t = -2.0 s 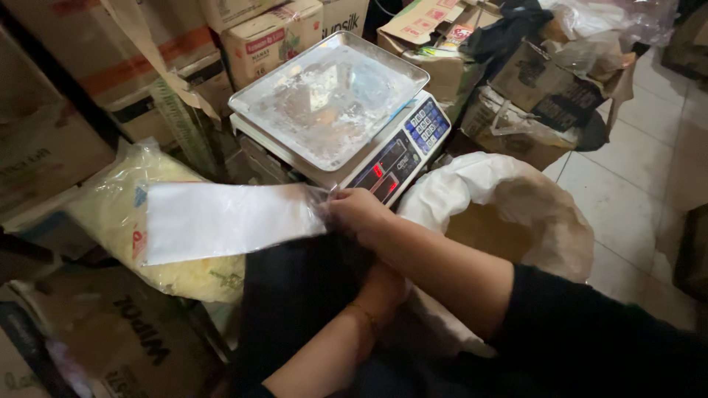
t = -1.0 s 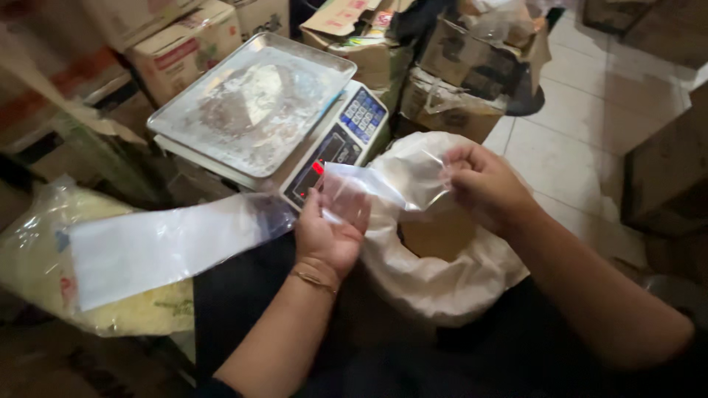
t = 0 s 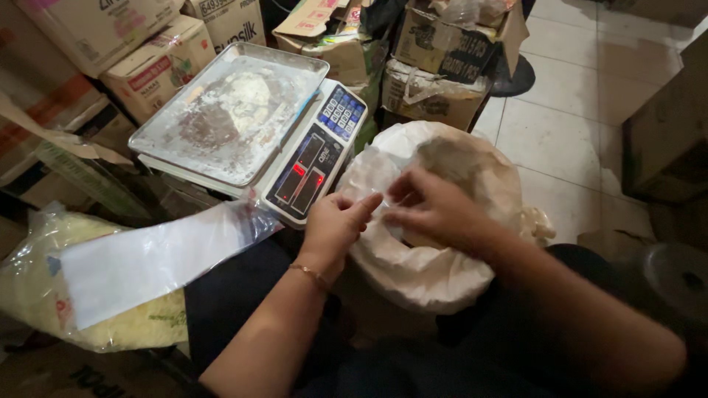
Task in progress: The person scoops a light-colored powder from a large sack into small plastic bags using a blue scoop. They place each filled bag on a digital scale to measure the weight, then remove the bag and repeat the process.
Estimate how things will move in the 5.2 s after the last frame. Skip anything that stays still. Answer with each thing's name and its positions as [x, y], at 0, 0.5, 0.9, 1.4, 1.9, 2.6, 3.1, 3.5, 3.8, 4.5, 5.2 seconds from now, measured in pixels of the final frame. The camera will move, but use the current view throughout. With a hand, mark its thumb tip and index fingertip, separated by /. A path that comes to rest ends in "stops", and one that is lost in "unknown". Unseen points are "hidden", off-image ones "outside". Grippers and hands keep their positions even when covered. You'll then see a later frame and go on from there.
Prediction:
small clear plastic bag: [378, 188] [400, 198] [390, 219] [385, 222] [385, 221] [378, 217] [377, 210] [381, 209] [377, 209] [401, 209] [409, 203]
large clear plastic scoop: hidden hidden hidden hidden hidden hidden hidden hidden hidden [443, 190] [463, 173]
left hand: [377, 198]/[366, 215] [393, 206]/[367, 213] [383, 209]/[389, 203] [369, 216]/[384, 205] [379, 223]/[378, 207] [363, 223]/[372, 206] [357, 213]/[366, 198] [357, 209]/[369, 197] [351, 206]/[366, 197] [406, 158]/[393, 186] [412, 139]/[412, 173]
right hand: [395, 209]/[402, 193] [420, 185]/[418, 179] [411, 238]/[397, 231] [440, 201]/[430, 199] [418, 212]/[416, 211] [426, 201]/[427, 200] [422, 216]/[423, 216] [408, 244]/[407, 247] [436, 211]/[429, 213] [481, 183]/[468, 175] [497, 187]/[462, 175]

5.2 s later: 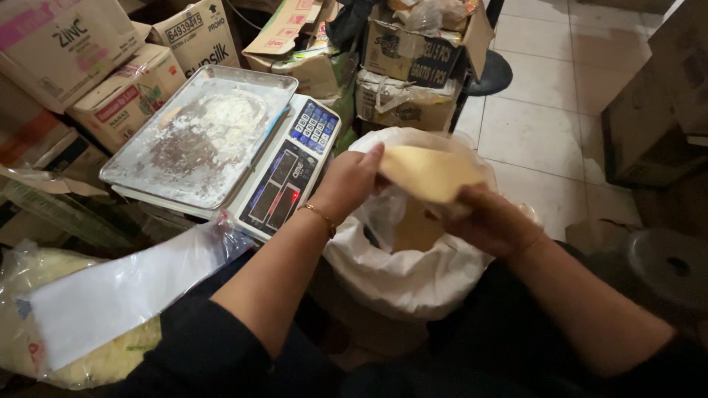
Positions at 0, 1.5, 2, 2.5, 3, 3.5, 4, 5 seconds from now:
small clear plastic bag: [383, 210] [406, 224] [398, 228] [398, 212] [399, 209] [390, 213] [403, 191] [423, 225]
large clear plastic scoop: [434, 177] [448, 178] [452, 180] [425, 168] hidden hidden hidden hidden
left hand: [380, 146]/[384, 180] [407, 197]/[400, 187] [398, 191]/[400, 183] [384, 198]/[391, 187] [389, 195]/[395, 186] [393, 177]/[384, 174] [375, 163]/[380, 163] [428, 189]/[444, 197]
right hand: [466, 189]/[435, 179] [463, 180]/[471, 141] [475, 182]/[476, 153] [432, 198]/[436, 172] [410, 211]/[409, 202] [396, 211]/[403, 211] [409, 180]/[418, 183] [424, 149]/[424, 161]

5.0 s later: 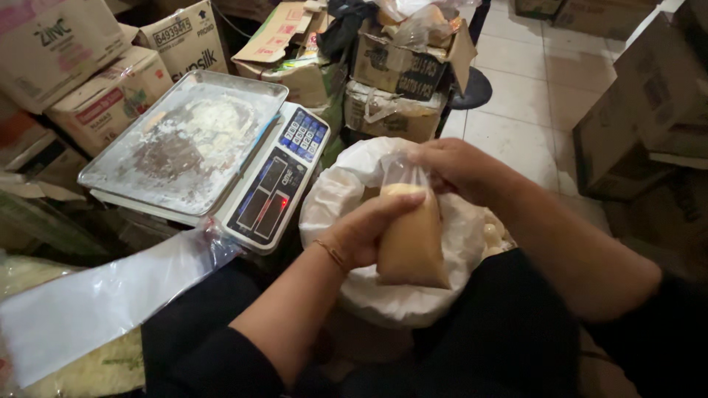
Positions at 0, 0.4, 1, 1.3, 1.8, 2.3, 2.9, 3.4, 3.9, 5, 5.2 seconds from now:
small clear plastic bag: [410, 232] [416, 261] [416, 259] [429, 229] [402, 205] [275, 115] [195, 143] [217, 152] stops
left hand: [416, 196]/[431, 204] [414, 219]/[427, 229] [425, 235]/[435, 236] [431, 267]/[445, 238] [400, 240]/[407, 202] [351, 247]/[342, 229] [343, 257]/[338, 239] [344, 252]/[339, 237] [344, 250]/[341, 236] [347, 256]/[345, 239] [347, 257]/[346, 240]
right hand: [411, 157]/[411, 169] [404, 195]/[418, 204] [422, 180]/[421, 195] [447, 180]/[447, 195] [411, 178]/[416, 180] [246, 42]/[277, 72] [195, 89]/[202, 107] [279, 108]/[281, 125] [380, 249]/[382, 252] [381, 241]/[384, 239] [384, 242]/[388, 241]

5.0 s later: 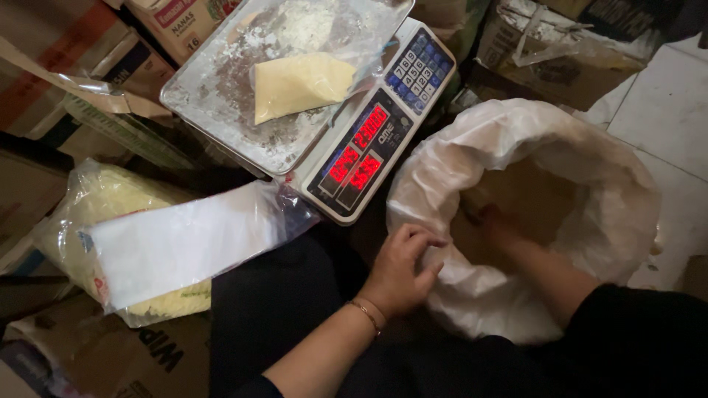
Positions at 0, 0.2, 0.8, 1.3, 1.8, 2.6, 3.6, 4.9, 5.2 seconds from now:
blue plastic scoop: hidden hidden hidden [476, 228] [473, 224] [507, 127] [381, 60] [485, 230] [462, 238]
left hand: [440, 266]/[443, 244] [440, 267]/[444, 245] [436, 264]/[439, 242] [439, 263]/[444, 243] [439, 268]/[443, 246] [425, 267]/[430, 249] [415, 263]/[420, 242] [411, 256]/[420, 245] [407, 252]/[423, 251]
right hand: [471, 222]/[475, 218] [475, 223]/[478, 221] [457, 240]/[463, 239] [506, 218]/[510, 222] [493, 224]/[497, 228] [582, 157]/[583, 183] [427, 45]/[429, 69] [517, 236]/[522, 239] [472, 247]/[476, 242]

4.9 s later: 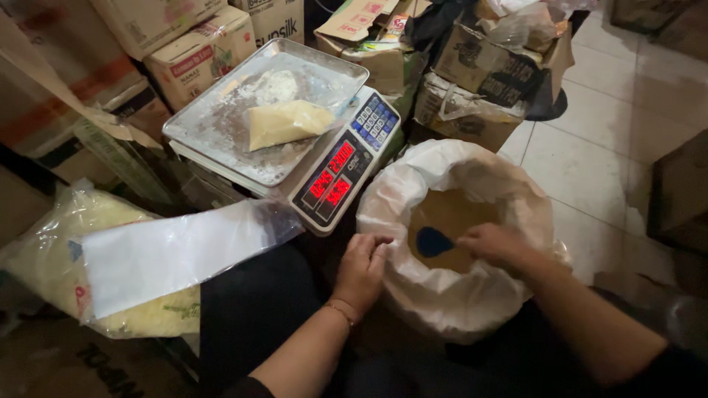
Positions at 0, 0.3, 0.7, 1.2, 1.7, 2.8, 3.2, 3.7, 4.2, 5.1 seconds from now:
blue plastic scoop: [437, 242] [420, 253] [421, 244] [424, 231] [461, 189] [343, 93] [416, 114] [443, 241] hidden hidden
left hand: [381, 246]/[388, 240] [378, 241]/[390, 244] [385, 249]/[389, 244] [388, 247]/[392, 240] [387, 245]/[391, 237] [377, 240]/[381, 232] [379, 240]/[384, 233] [379, 241]/[386, 238] [377, 240]/[383, 238] [331, 174]/[332, 157]
right hand: [462, 242]/[466, 247] [429, 258]/[432, 256] [425, 264]/[426, 265] [450, 238]/[449, 247] [514, 203]/[503, 211] [374, 90]/[379, 88] [475, 119]/[470, 132] [466, 237]/[472, 239] [434, 254]/[433, 245] [332, 100]/[338, 101]

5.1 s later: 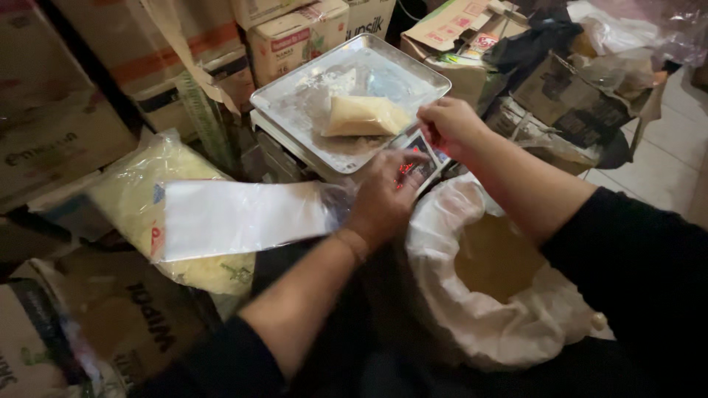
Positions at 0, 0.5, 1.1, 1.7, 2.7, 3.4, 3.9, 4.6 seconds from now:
small clear plastic bag: [367, 116] [349, 60] [364, 90] [377, 101] [410, 129] [499, 251] [499, 276] hidden
left hand: [415, 177]/[420, 161] [323, 56]/[324, 39] [350, 38]/[347, 40] [355, 35]/[354, 38] [434, 117]/[439, 80] [513, 224]/[503, 230] [516, 217]/[515, 233] [514, 257]/[509, 264]
right hand: [418, 106]/[422, 109] [370, 9]/[378, 9] [400, 29]/[410, 31] [413, 37]/[421, 44] [417, 90]/[408, 93] [534, 200]/[527, 203] [501, 276]/[489, 234] [470, 264]/[481, 255]

